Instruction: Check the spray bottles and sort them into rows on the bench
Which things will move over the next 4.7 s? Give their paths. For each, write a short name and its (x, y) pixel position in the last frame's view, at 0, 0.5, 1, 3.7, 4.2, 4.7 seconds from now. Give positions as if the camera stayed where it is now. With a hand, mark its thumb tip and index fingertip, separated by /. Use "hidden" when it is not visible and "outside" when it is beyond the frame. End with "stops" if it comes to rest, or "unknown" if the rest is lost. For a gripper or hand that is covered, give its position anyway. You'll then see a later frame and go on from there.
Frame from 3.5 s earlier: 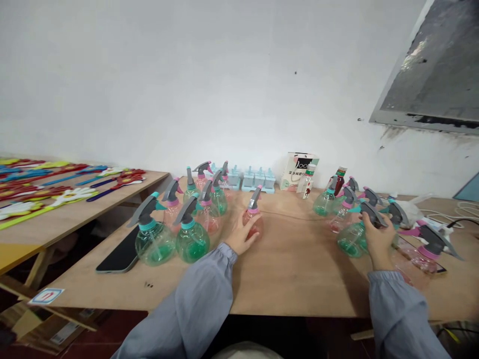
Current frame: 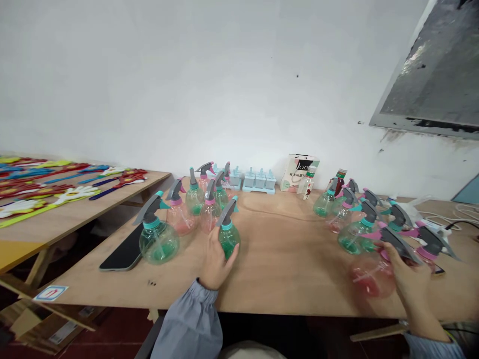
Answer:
pink spray bottle: (373, 270) (380, 262) stops
green spray bottle: (228, 237) (228, 237) (240, 239) (276, 236) (296, 220) (307, 199)
pink spray bottle: (210, 214) (210, 214) (210, 214) (219, 213) stops
left hand: (236, 243)/(219, 223) (236, 243)/(220, 223) (245, 246)/(233, 225) (229, 216)/(217, 200) stops
right hand: (380, 241)/(381, 243) (387, 235)/(396, 235) (319, 243)/(324, 229) (275, 209)/(274, 210) (290, 211)/(307, 207) (298, 197)/(317, 197)

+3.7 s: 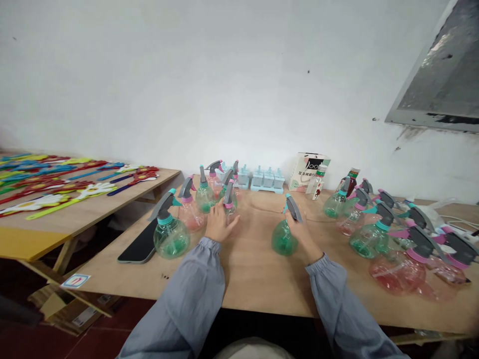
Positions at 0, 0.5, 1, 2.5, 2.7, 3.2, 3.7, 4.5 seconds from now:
green spray bottle: (285, 235) (305, 220) (316, 199) stops
pink spray bottle: (228, 211) (229, 211) (229, 210) (275, 243) (276, 244) (276, 244) (279, 244) (296, 232)
green spray bottle: (225, 187) (225, 187) (225, 187) (235, 208) (241, 222) stops
left hand: (238, 214)/(226, 198) (237, 215)/(226, 198) (238, 215)/(227, 198) (244, 204)/(231, 196) (248, 219)/(237, 211) (249, 222)/(239, 213) stops
right hand: (284, 209)/(283, 210) (299, 210)/(317, 208) (307, 197)/(327, 197) (273, 221)/(272, 210) (274, 220)/(274, 215) (275, 219)/(275, 215) (276, 219)/(277, 215) (299, 212)/(299, 211)

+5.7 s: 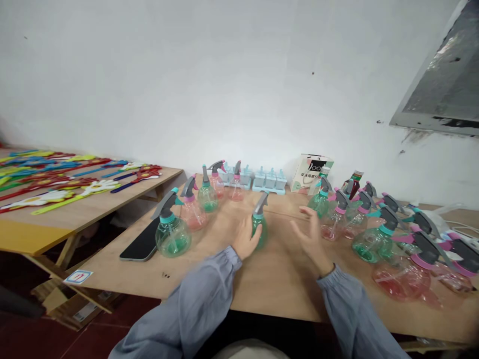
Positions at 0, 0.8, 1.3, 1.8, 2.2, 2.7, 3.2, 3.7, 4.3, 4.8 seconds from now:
green spray bottle: (258, 229) (275, 245) (276, 246) (278, 245) (280, 244) (279, 243) (312, 249) (353, 250) (354, 245) (354, 245)
pink spray bottle: (237, 187) (239, 183) (240, 220) (241, 222) (241, 221) (241, 222) (242, 222) (244, 223) (249, 224) (286, 250)
left hand: (258, 224)/(257, 214) (250, 187)/(246, 182) (246, 229)/(247, 215) (247, 232)/(249, 216) (248, 232)/(250, 217) (247, 232)/(250, 217) (246, 232)/(249, 218) (246, 232)/(249, 218) (254, 235)/(256, 221) (281, 281)/(288, 260)
right hand: (294, 223)/(302, 209) (273, 221)/(271, 210) (276, 219)/(272, 219) (278, 219)/(275, 217) (279, 218)/(277, 213) (280, 218)/(278, 215) (319, 226)/(318, 219) (361, 225)/(362, 224) (344, 243)/(356, 233) (274, 226)/(278, 211)

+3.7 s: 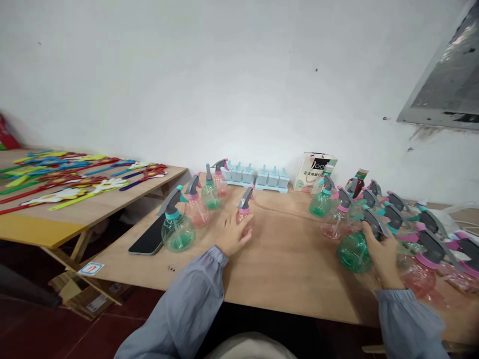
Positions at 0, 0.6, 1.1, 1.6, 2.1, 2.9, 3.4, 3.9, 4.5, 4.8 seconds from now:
pink spray bottle: (245, 218) (249, 220) (280, 243) (288, 244) (285, 242) (287, 243) (288, 242) (293, 244) (300, 206) (302, 199)
green spray bottle: (177, 230) (177, 230) (177, 230) (186, 232) (237, 238) stops
left hand: (248, 229)/(252, 216) (256, 232)/(259, 218) (283, 277)/(289, 257) (197, 219)/(178, 213) (245, 233)/(236, 227) (244, 234)/(235, 227) stops
right hand: (364, 223)/(365, 223) (346, 241)/(358, 231) (276, 223)/(280, 208) (286, 217)/(289, 204) (287, 218)/(286, 218) (284, 219)/(287, 218) (287, 218)/(289, 219) (288, 225)/(313, 207) (286, 210)/(303, 197) (293, 200)/(310, 195)

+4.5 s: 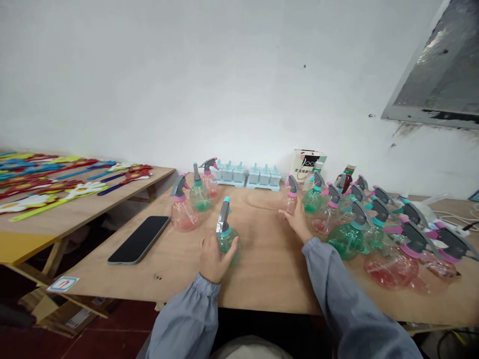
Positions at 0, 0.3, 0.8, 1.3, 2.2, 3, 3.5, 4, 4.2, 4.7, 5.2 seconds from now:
green spray bottle: (228, 241) (227, 240) (228, 239) (262, 245) (273, 239) (275, 239) (297, 227) (298, 218) stops
pink spray bottle: (184, 211) (184, 211) (184, 211) (184, 211) (184, 208) (186, 209) (186, 209) (186, 209) (187, 210) (258, 235) (270, 245)
left hand: (235, 237)/(225, 226) (235, 238)/(224, 225) (236, 239)/(227, 226) (266, 259)/(260, 225) (203, 200)/(177, 194) (199, 205)/(179, 195) (198, 205)/(179, 196) (195, 207)/(180, 196) (197, 207)/(182, 198) (267, 243)/(262, 222) (197, 186)/(179, 177)
right hand: (278, 208)/(295, 195) (284, 198)/(302, 192) (290, 200)/(304, 195) (253, 220)/(257, 204) (275, 216)/(277, 209) (276, 213)/(279, 205) (303, 203)/(302, 206) (303, 195)/(304, 194) (304, 208)/(329, 197) (251, 222)/(258, 202) (265, 220)/(266, 212)

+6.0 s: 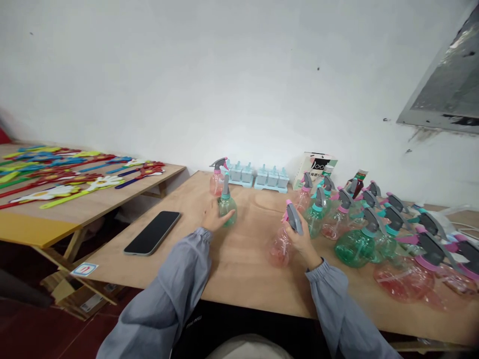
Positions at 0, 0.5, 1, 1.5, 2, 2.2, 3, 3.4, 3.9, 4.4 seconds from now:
pink spray bottle: (281, 246) (281, 248) (291, 253) (327, 252) (331, 246) stops
green spray bottle: (227, 207) (228, 209) (227, 208) (229, 210) (245, 220) (262, 236) (275, 241) (275, 247) stops
pink spray bottle: (217, 182) (217, 182) (217, 182) (217, 182) (217, 182) (217, 182) (218, 180) (231, 201) (234, 212) (235, 212)
left hand: (233, 211)/(222, 198) (233, 211)/(222, 198) (233, 211)/(222, 198) (235, 214)/(226, 198) (250, 225)/(243, 208) (268, 245)/(262, 222) (229, 184)/(223, 174) (236, 207)/(236, 196) (240, 220)/(242, 205) (240, 220)/(241, 206)
right hand: (283, 221)/(284, 220) (280, 224)/(277, 217) (292, 227)/(293, 228) (332, 227)/(332, 226) (303, 252)/(308, 239) (266, 235)/(279, 210) (270, 217)/(265, 209) (267, 220)/(266, 219) (271, 216)/(271, 222) (267, 220)/(267, 217)

